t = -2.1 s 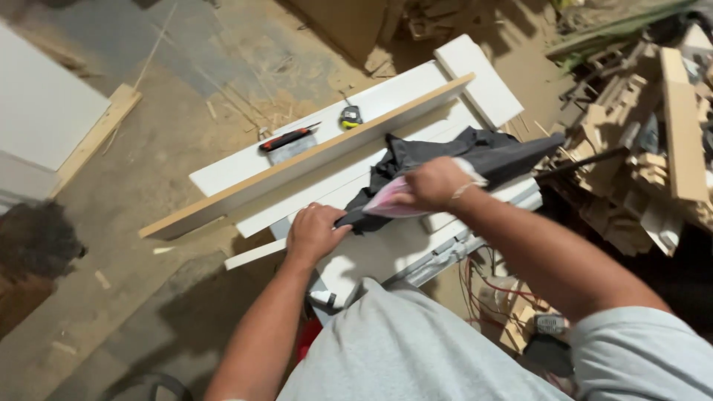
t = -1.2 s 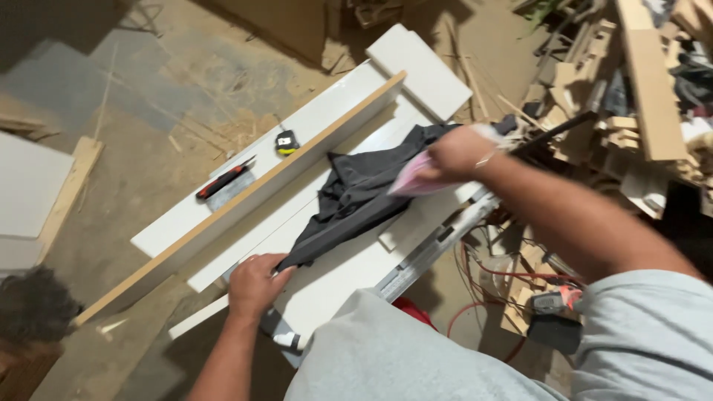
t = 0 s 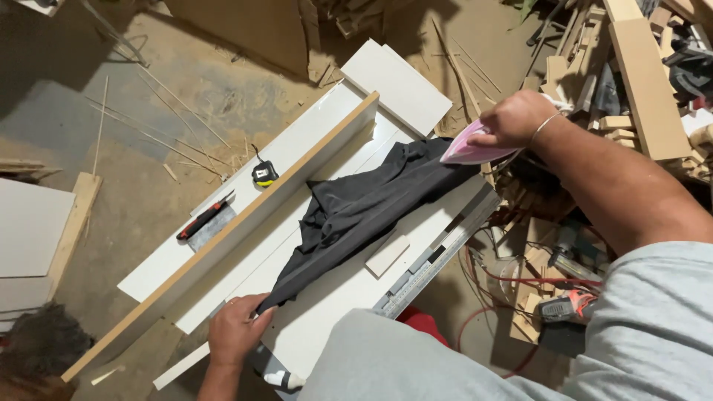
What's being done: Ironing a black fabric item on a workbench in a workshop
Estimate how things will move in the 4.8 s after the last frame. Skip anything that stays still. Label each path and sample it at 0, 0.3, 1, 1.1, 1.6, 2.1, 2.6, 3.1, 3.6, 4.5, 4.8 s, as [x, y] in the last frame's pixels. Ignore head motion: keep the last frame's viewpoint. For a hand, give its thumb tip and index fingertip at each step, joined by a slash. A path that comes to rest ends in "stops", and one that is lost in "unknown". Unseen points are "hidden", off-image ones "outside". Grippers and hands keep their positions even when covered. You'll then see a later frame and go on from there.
pink and white iron: [483, 143] [487, 141] [488, 144] [494, 143] [488, 149] [394, 210] [306, 277] [439, 179] [494, 140] [392, 231] [348, 295]
black cloth: [362, 209] [368, 205] [371, 205] [371, 204] [371, 203] [344, 213] [364, 203] [358, 212] [368, 203] [341, 215] [346, 219]
left hand: [270, 311]/[268, 294] [273, 311]/[269, 295] [274, 309]/[269, 294] [275, 307]/[270, 294] [272, 310]/[269, 295] [271, 312]/[266, 298] [273, 313]/[267, 295] [272, 310]/[269, 296] [272, 308]/[267, 294] [266, 309]/[258, 297] [259, 300]/[257, 291]
right hand: [469, 144]/[499, 140] [479, 141]/[507, 135] [479, 146]/[503, 140] [483, 145]/[513, 139] [476, 151]/[506, 144] [378, 220]/[403, 207] [281, 301]/[310, 278] [430, 185]/[451, 175] [465, 106]/[511, 138] [376, 241]/[409, 228] [361, 323]/[365, 299]

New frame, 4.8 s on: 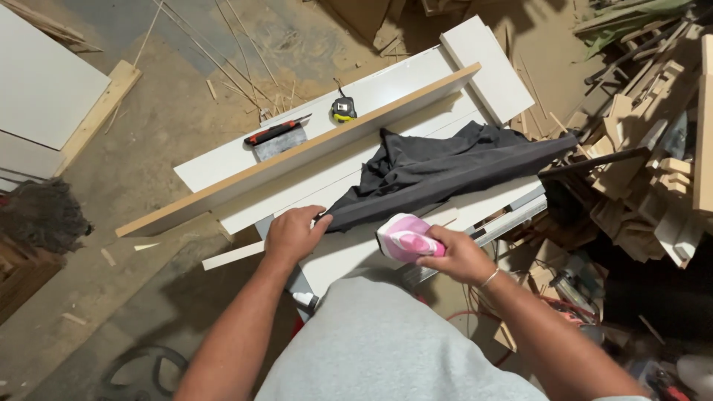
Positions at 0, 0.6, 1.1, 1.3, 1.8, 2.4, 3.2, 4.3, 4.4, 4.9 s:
pink and white iron: [409, 239] [408, 251] stops
black cloth: [432, 169] [445, 174] [451, 172] [450, 171] [462, 167] [456, 166] [444, 172] [334, 212] [324, 214] [295, 225]
small white wood block: [441, 216] [441, 216] [441, 216] [441, 216] [441, 216] [441, 216] [441, 216] [441, 216] [441, 216] [443, 231]
left hand: [329, 218]/[323, 212] [333, 219]/[321, 222] [336, 219]/[324, 227] [334, 218]/[325, 230] [334, 218]/[326, 224] [324, 218]/[320, 222] [322, 224]/[317, 226] [168, 284]/[162, 295] [153, 289]/[150, 301] [117, 275]/[115, 291]
right hand: [418, 266]/[425, 246] [430, 275]/[423, 252] [573, 156]/[567, 164] [607, 131]/[580, 147] [596, 126]/[594, 132] [576, 131]/[574, 133] [565, 132]/[565, 137] [473, 190]/[481, 194] [469, 214]/[471, 210] [446, 249]/[441, 225]

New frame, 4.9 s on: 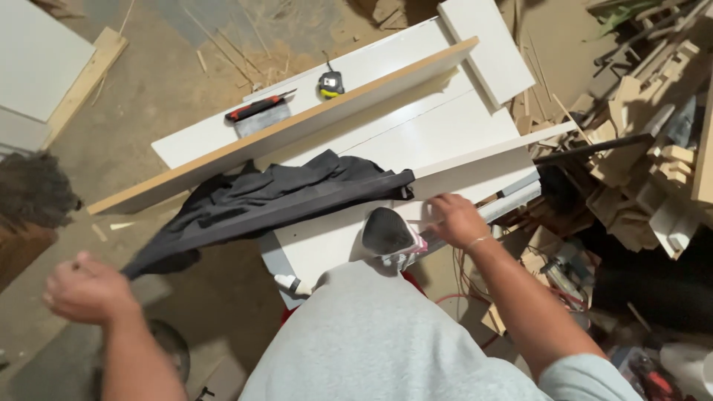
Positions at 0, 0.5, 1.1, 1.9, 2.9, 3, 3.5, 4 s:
black cloth: [273, 203] [291, 193] [294, 192] [296, 188] [300, 188] [300, 187] [296, 186] [303, 186]
long narrow white board: [446, 169] [458, 147] [447, 139] [482, 110] [490, 124] [492, 124] [539, 116] [500, 124]
small white wood block: [428, 212] [475, 185] [438, 164] [535, 133] [539, 129] [521, 138] [402, 179] [499, 139]
left hand: [77, 252]/[75, 268] [326, 213]/[318, 191] [310, 217]/[300, 198] [304, 218]/[295, 204] [305, 217]/[296, 202] [306, 213]/[296, 201] stops
right hand: [427, 230]/[424, 206] [482, 206]/[486, 181] [424, 186]/[433, 144] [533, 142]/[544, 128] [540, 135]/[548, 105] [522, 143]/[526, 120] [430, 156]/[426, 158] [516, 142]/[510, 113]

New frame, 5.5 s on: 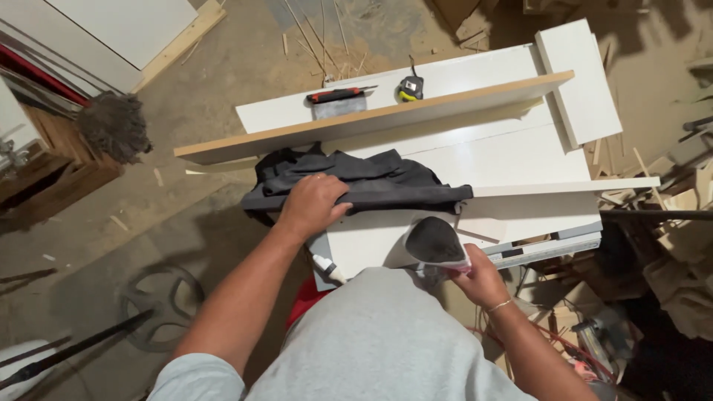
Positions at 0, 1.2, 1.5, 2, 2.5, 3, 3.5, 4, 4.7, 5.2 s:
pink and white iron: [437, 246] [433, 225] [391, 204] [336, 203] [368, 202] [321, 204] [357, 200] [399, 196] [344, 201] [300, 199]
black cloth: [354, 184] [322, 184] [311, 184] [294, 186] [309, 186] [293, 185] [322, 182] [338, 183] [322, 180] [336, 169]
long narrow white board: [490, 192] [513, 197] [505, 201] [467, 206] [490, 201] [459, 201] [499, 196] [514, 189] [500, 192] [512, 187]
left hand: [348, 207]/[346, 191] [364, 209]/[358, 197] [310, 210]/[306, 196] [281, 210]/[276, 196] [263, 211]/[260, 202] [256, 211]/[258, 200] [300, 211]/[302, 200] [313, 206]/[315, 197] [299, 209]/[299, 196] [307, 211]/[304, 200]
right hand: [448, 271]/[452, 252] [437, 243]/[453, 221] [393, 212]/[409, 194] [331, 207]/[353, 193] [366, 208]/[389, 195] [314, 212]/[338, 195] [355, 211]/[375, 193] [398, 206]/[418, 187] [336, 210]/[361, 193] [288, 211]/[313, 190]

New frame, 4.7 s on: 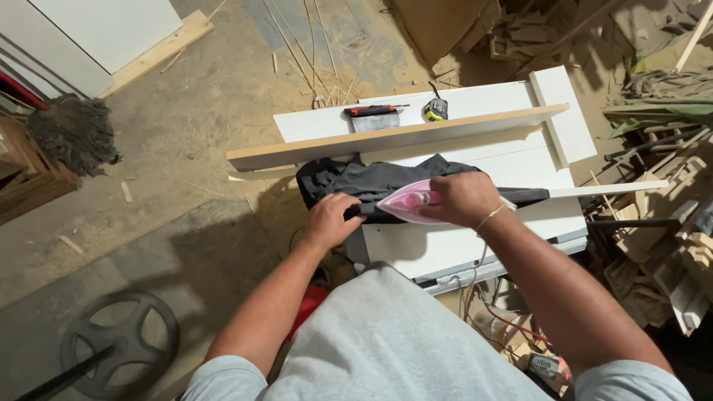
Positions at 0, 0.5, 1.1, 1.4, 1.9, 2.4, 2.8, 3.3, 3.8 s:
pink and white iron: [423, 203] [383, 201] [388, 199] stops
black cloth: [384, 186] [386, 178] [412, 175] [416, 174] [422, 173] stops
right hand: [419, 211]/[438, 196] [376, 212]/[394, 193] [376, 211]/[396, 193] [377, 211]/[399, 194] stops

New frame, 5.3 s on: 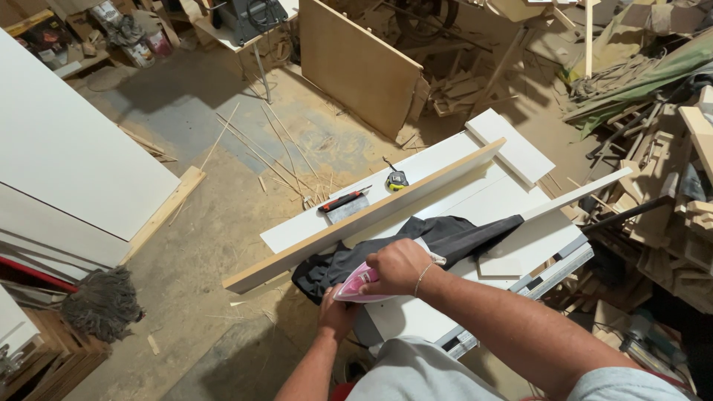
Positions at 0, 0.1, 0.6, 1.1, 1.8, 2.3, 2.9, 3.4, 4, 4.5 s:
pink and white iron: [373, 281] [373, 281] [373, 281] [374, 281] [386, 277] [468, 242] [389, 275] [433, 259] [480, 235] [500, 218]
black cloth: [403, 239] [403, 239] [403, 239] [403, 239] [400, 247] [393, 261] [402, 246] [391, 259] [410, 255] [417, 254]
long narrow white board: [537, 212] [537, 212] [537, 211] [537, 211] [540, 212] [547, 209] [541, 213] [541, 213] [563, 205] [588, 197]
left hand: [357, 299]/[352, 294] [358, 299]/[353, 293] [358, 299]/[353, 294] [360, 299]/[352, 292] [358, 300]/[352, 295] [366, 303]/[355, 294] [365, 303]/[354, 294] [367, 302]/[357, 292] [411, 288]/[398, 251] [421, 287]/[406, 247]
right hand: [362, 292]/[383, 271] [362, 291]/[383, 271] [362, 291]/[383, 271] [363, 290]/[382, 271] [373, 290]/[388, 273] [463, 247]/[477, 234] [376, 289]/[393, 273] [423, 271]/[436, 255] [474, 240]/[489, 227] [495, 221]/[511, 211]

